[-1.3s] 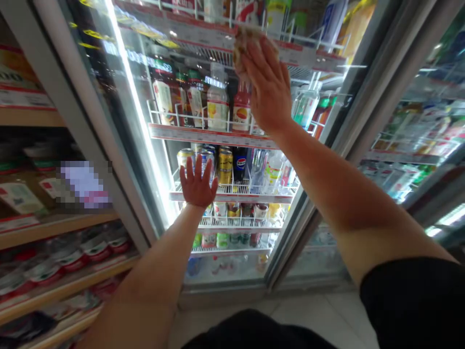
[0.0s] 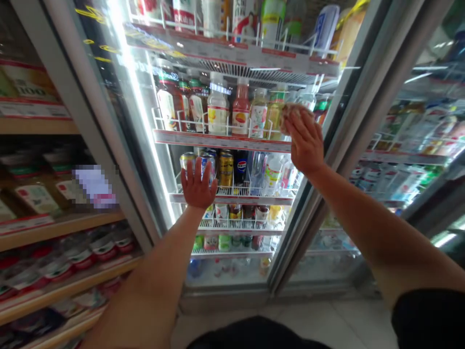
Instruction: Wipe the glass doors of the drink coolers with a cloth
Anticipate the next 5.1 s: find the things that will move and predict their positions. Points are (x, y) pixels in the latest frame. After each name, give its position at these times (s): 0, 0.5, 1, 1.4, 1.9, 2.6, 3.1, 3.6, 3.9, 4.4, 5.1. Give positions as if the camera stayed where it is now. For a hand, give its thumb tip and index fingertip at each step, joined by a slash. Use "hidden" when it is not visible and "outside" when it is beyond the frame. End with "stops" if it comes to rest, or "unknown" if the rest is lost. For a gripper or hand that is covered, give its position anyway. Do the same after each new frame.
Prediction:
crumpled beige cleaning cloth: (294, 117) (273, 144) (253, 163) (254, 153) (239, 146) (206, 153) (213, 118) (205, 116) (225, 154) (210, 143) (185, 168)
left hand: (215, 180)/(208, 163) (216, 181)/(209, 162) (214, 181)/(208, 164) (215, 181)/(208, 164) (218, 182)/(210, 164) (223, 165)/(221, 145) (240, 144)/(231, 116) (232, 143)/(220, 118) (240, 169)/(236, 147) (228, 163)/(221, 140) (204, 180)/(191, 160)
right hand: (288, 147)/(280, 129) (277, 163)/(262, 153) (268, 169)/(254, 162) (264, 165)/(250, 154) (237, 165)/(232, 143) (279, 181)/(282, 167) (280, 181)/(283, 167) unknown

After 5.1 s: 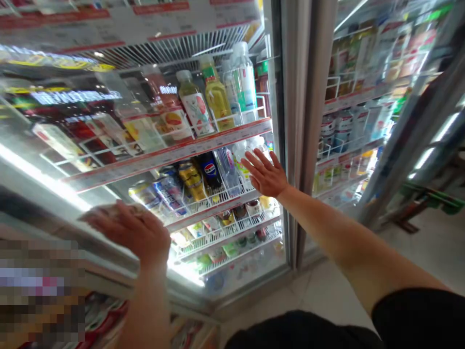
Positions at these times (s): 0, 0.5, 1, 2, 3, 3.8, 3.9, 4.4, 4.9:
crumpled beige cleaning cloth: (116, 215) (135, 226) (158, 229) (176, 208) (185, 182) (223, 184) (228, 183) (221, 201) (225, 187)
left hand: (155, 216)/(121, 202) (163, 221)/(121, 216) (181, 225)/(144, 220) (199, 208)/(180, 192) (206, 192)/(191, 170) (232, 193)/(232, 173) (236, 194)/(241, 174) (230, 203)/(231, 187) (249, 203)/(231, 180)
right hand: (252, 175)/(243, 161) (251, 175)/(243, 161) (252, 175)/(241, 161) (252, 178)/(244, 164) (252, 177)/(243, 162) (252, 176)/(243, 162) (252, 176)/(244, 162) (254, 179)/(246, 164) (255, 193)/(245, 185)

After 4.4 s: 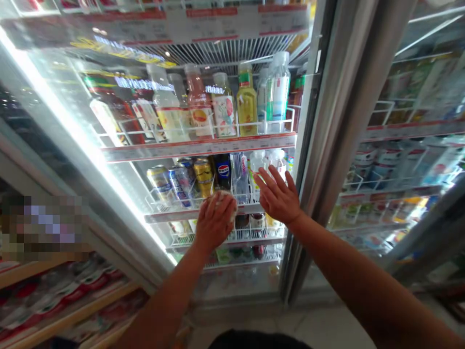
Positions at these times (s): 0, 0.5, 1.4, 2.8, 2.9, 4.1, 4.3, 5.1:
crumpled beige cleaning cloth: (222, 207) (227, 193) (234, 186) (210, 206) (211, 183) (220, 187) (220, 177) (214, 216)
left hand: (231, 210)/(234, 194) (248, 218)/(235, 188) (182, 200)/(164, 177) stops
right hand: (262, 193)/(256, 176) (259, 208)/(249, 197) (240, 201)/(222, 189) (220, 212)/(194, 206) (220, 204)/(194, 194) (230, 204)/(206, 195) (231, 198)/(206, 188) (225, 219)/(199, 217)

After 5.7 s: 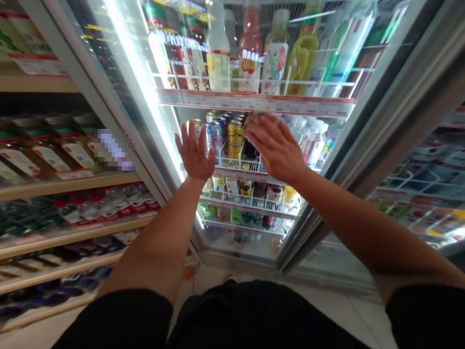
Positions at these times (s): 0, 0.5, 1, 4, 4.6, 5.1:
crumpled beige cleaning cloth: (259, 126) (291, 101) (296, 119) (264, 147) (228, 158) (221, 150)
left hand: (216, 150)/(202, 128) (214, 150)/(203, 128) (213, 150)/(203, 128) (270, 166)/(276, 145) (233, 170)/(234, 153) (232, 166)/(231, 148)
right hand: (261, 156)/(244, 138) (277, 146)/(267, 122) (283, 153)/(276, 130) unknown

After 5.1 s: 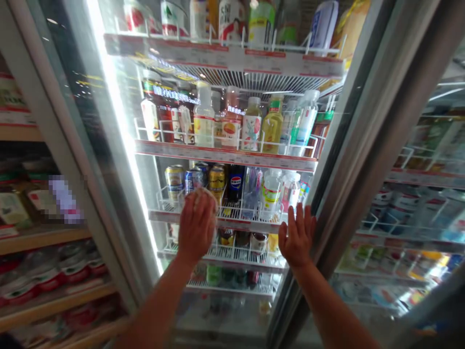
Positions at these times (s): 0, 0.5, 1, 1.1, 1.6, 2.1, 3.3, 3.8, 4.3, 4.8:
crumpled beige cleaning cloth: (201, 203) (197, 201) (208, 189) (204, 182) (213, 206) (212, 202) (275, 197) (273, 197) (278, 201) (257, 202)
left hand: (212, 219)/(213, 202) (213, 218)/(213, 200) (224, 214)/(223, 192) (220, 207)/(215, 182) (159, 213)/(155, 191) (168, 202)/(158, 181) (173, 209)/(161, 182) (174, 205)/(163, 182) stops
right hand: (283, 223)/(291, 208) (283, 224)/(291, 209) (285, 224)/(291, 210) (283, 224)/(290, 210) (204, 217)/(212, 198) (207, 211)/(207, 192) (270, 208)/(275, 190) (267, 210)/(271, 192) (269, 214)/(274, 196) (251, 215)/(251, 198)

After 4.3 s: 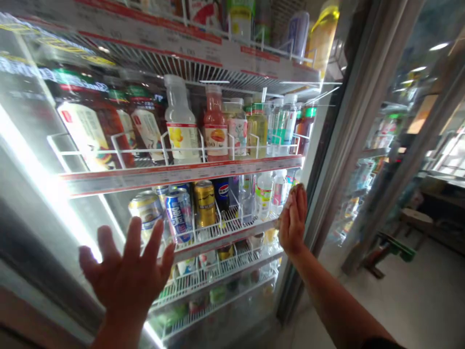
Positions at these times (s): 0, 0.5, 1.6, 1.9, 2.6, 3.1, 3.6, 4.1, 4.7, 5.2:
crumpled beige cleaning cloth: (294, 201) (277, 209) (227, 237) (224, 240) (208, 205) (247, 176) (258, 152) (236, 155) (159, 118) (181, 105)
left hand: (176, 246)/(161, 226) (177, 244)/(164, 228) (172, 244)/(162, 227) (171, 243)/(160, 225) (215, 223)/(217, 202) (252, 194)/(267, 168) (259, 176)/(272, 146) (245, 182)/(253, 153) (190, 141)/(150, 101) (195, 114)/(176, 63)
right hand: (286, 214)/(293, 199) (269, 222)/(275, 207) (234, 254)/(220, 239) (229, 255)/(218, 238) (268, 216)/(275, 200) (275, 219)/(279, 205) (278, 222)/(280, 206) (275, 226)/(279, 209) (290, 174)/(294, 147) (298, 177)/(292, 153)

